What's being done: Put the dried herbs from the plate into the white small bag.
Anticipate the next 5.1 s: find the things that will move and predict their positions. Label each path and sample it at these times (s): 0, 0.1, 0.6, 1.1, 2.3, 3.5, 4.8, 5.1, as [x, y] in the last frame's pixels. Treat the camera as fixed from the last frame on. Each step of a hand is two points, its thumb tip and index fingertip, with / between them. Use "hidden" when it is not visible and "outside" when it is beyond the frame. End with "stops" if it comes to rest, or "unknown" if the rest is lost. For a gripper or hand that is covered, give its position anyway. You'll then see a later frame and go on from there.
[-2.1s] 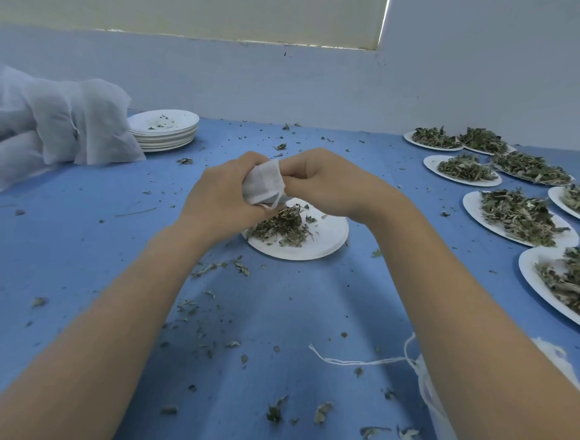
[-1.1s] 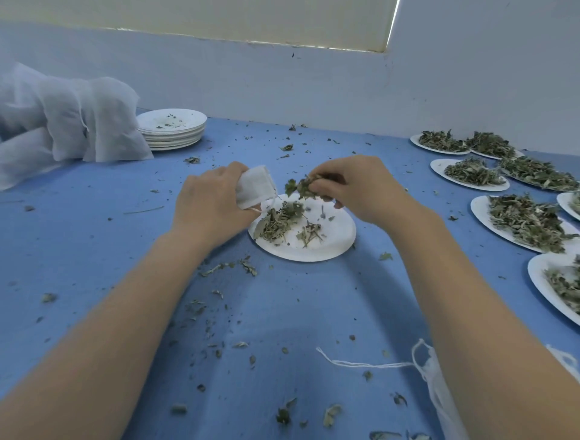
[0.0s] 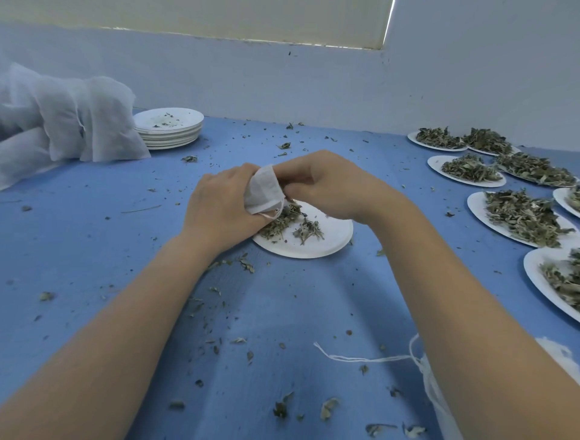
small white drawstring bag: [263, 192] [265, 190] [272, 195] [249, 183] [247, 188] [266, 188] [235, 178] [238, 179]
bunch of dried herbs: [285, 220] [285, 220] [285, 220] [285, 220] [309, 198] [288, 230] [279, 220] [300, 223]
left hand: [277, 201]/[258, 174] [284, 198]/[260, 173] [283, 204]/[270, 176] [255, 202]/[246, 161] [245, 207]/[239, 172] [280, 202]/[266, 173] [240, 189]/[229, 164] [244, 189]/[231, 165]
right hand: [293, 192]/[253, 185] [282, 186]/[262, 178] [288, 199]/[274, 208] [280, 171]/[260, 165] [299, 203]/[302, 205] [284, 181]/[261, 183] [248, 234]/[248, 225] [276, 226]/[281, 225]

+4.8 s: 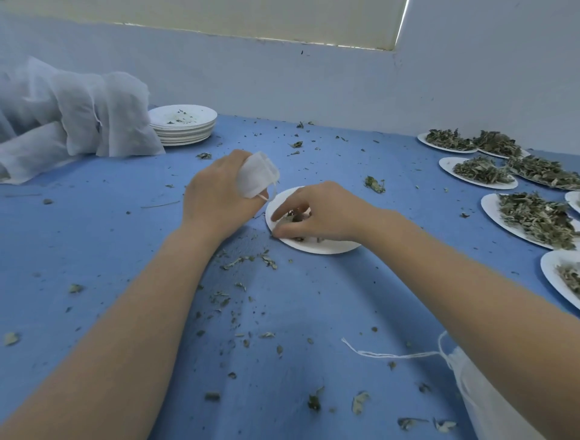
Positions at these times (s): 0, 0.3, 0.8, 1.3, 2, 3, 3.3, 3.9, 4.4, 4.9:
small white drawstring bag: [256, 175] [259, 176] [262, 182] [267, 186] [284, 187] [271, 182] [269, 181] [258, 176] [261, 180] [262, 180]
bunch of dried herbs: [299, 218] [320, 221] [327, 222] [317, 215] [308, 172] [320, 218] [320, 218] [299, 213] [308, 223] hidden
left hand: [261, 187]/[251, 161] [266, 186]/[252, 162] [266, 192]/[256, 167] [274, 199]/[263, 171] [294, 199]/[284, 177] [284, 198]/[270, 170] [278, 195]/[262, 168] [268, 185]/[250, 165] [272, 188]/[254, 170] [272, 191]/[255, 171]
right hand: [270, 231]/[269, 222] [297, 224]/[301, 222] [312, 204]/[320, 194] [315, 216]/[310, 215] [290, 188]/[272, 178] [314, 171]/[288, 165] [343, 191]/[326, 192] [309, 209]/[285, 219] [319, 209]/[302, 214] [312, 218]/[311, 232]

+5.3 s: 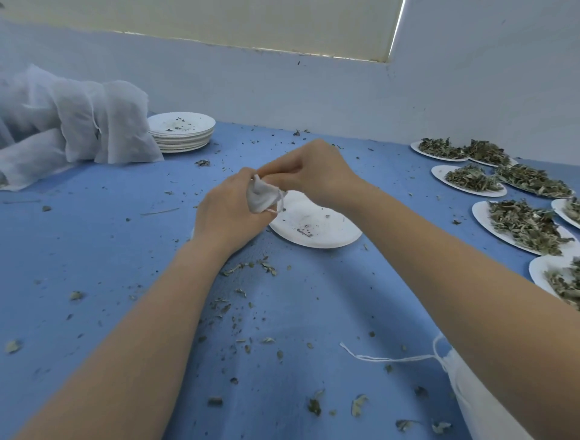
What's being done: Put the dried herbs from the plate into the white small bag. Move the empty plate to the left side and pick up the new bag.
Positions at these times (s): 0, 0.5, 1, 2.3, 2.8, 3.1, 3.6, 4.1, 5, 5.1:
small white drawstring bag: [263, 195] [256, 181] [191, 132] [115, 129] stops
white paper plate: [314, 220] [307, 217] [253, 157] [187, 122] stops
white paper plate: hidden hidden hidden hidden outside outside outside outside outside [523, 262]
left hand: [273, 203]/[258, 182] [271, 190]/[253, 170] [221, 147]/[180, 118] [159, 148]/[143, 117] [365, 218]/[377, 173] outside outside outside [537, 355]/[487, 193] [436, 300]/[412, 161]
right hand: [265, 181]/[257, 175] [292, 241]/[327, 208] [231, 185]/[282, 144] [172, 146]/[202, 127] [374, 209]/[390, 172] outside outside outside outside/[502, 208] [483, 312]/[430, 176]

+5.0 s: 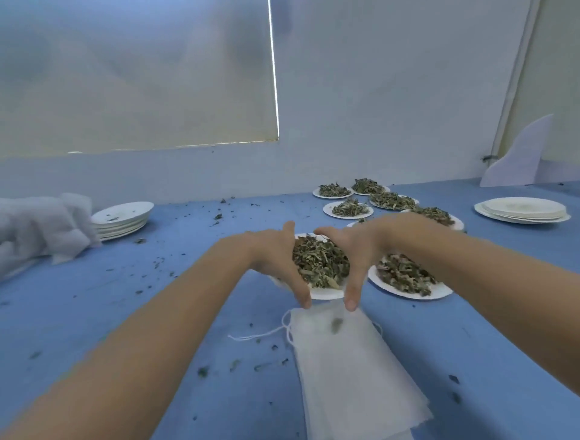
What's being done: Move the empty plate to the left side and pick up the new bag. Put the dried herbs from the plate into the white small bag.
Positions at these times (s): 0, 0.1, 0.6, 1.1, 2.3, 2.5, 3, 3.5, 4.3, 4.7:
white paper plate: [317, 267] [276, 255] [187, 263] stops
small white drawstring bag: [353, 367] [353, 367] [353, 367] [353, 367] [295, 269] [265, 264] [220, 227] [193, 268] [187, 253] [152, 259]
bunch of dried herbs: [319, 260] [272, 247] [179, 252] [178, 262] stops
left hand: [312, 301]/[297, 221] [268, 288]/[257, 212] [181, 291]/[168, 234] [215, 275]/[201, 215] [269, 217]/[272, 221] [243, 207]/[245, 208] [206, 200]/[216, 199] [190, 209]/[196, 209] [184, 280]/[169, 226] [147, 262]/[133, 237]
right hand: [346, 306]/[313, 227] [298, 289]/[274, 218] [198, 290]/[200, 235] [214, 279]/[218, 214] [287, 238]/[292, 229] [252, 224]/[256, 217] [193, 218]/[195, 223] [188, 230]/[181, 235] [165, 225]/[156, 233] [170, 235]/[175, 240]

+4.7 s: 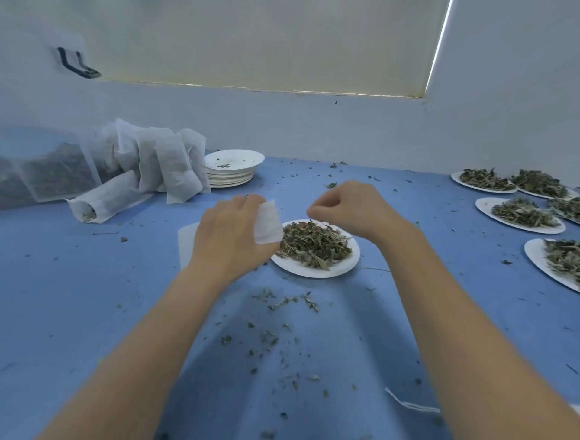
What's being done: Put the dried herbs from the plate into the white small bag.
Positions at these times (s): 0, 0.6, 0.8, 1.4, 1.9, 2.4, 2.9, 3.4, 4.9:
small white drawstring bag: [264, 224] [275, 231] [276, 230] [283, 227] [283, 226] [284, 226] [290, 224] [268, 219] [273, 213]
bunch of dried herbs: [313, 243] [314, 246] [314, 231] [301, 213] [301, 216] [318, 253] [318, 253] [300, 245] [297, 214]
left hand: [273, 235]/[261, 199] [284, 245]/[278, 210] [288, 243]/[279, 208] [297, 242]/[284, 218] [290, 240]/[286, 212] [300, 237]/[285, 216] [299, 244]/[291, 203] [266, 237]/[263, 205] [289, 222]/[273, 205]
right hand: [307, 209]/[309, 215] [307, 229]/[305, 221] [306, 213]/[304, 208] [287, 222]/[279, 219] [286, 226]/[288, 216] [303, 231]/[280, 222] [295, 231]/[281, 225] [296, 264]/[298, 244] [303, 219]/[278, 204]

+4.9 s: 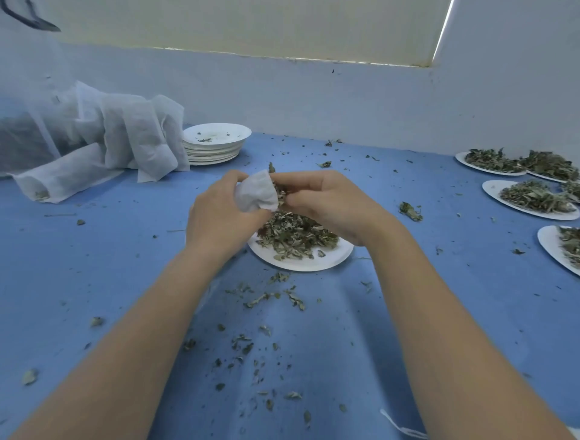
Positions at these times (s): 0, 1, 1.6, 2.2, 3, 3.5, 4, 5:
small white drawstring bag: [256, 192] [273, 207] [251, 199] [246, 197] [262, 208] [267, 207] stops
bunch of dried herbs: [280, 193] [302, 240] [285, 234] [283, 231] [297, 199] [289, 196] [289, 206] [302, 241]
left hand: [273, 204]/[254, 183] [284, 224]/[274, 188] [259, 216]/[251, 181] [252, 213]/[243, 180] [266, 225]/[260, 190] [276, 222]/[269, 191] [279, 220]/[269, 191] [288, 217]/[274, 189]
right hand: [289, 200]/[259, 182] [274, 209]/[265, 207] [285, 222]/[297, 225] [277, 230]/[279, 208] [298, 196]/[287, 190] [285, 212]/[274, 204] [279, 203]/[283, 193] [277, 203]/[268, 209]

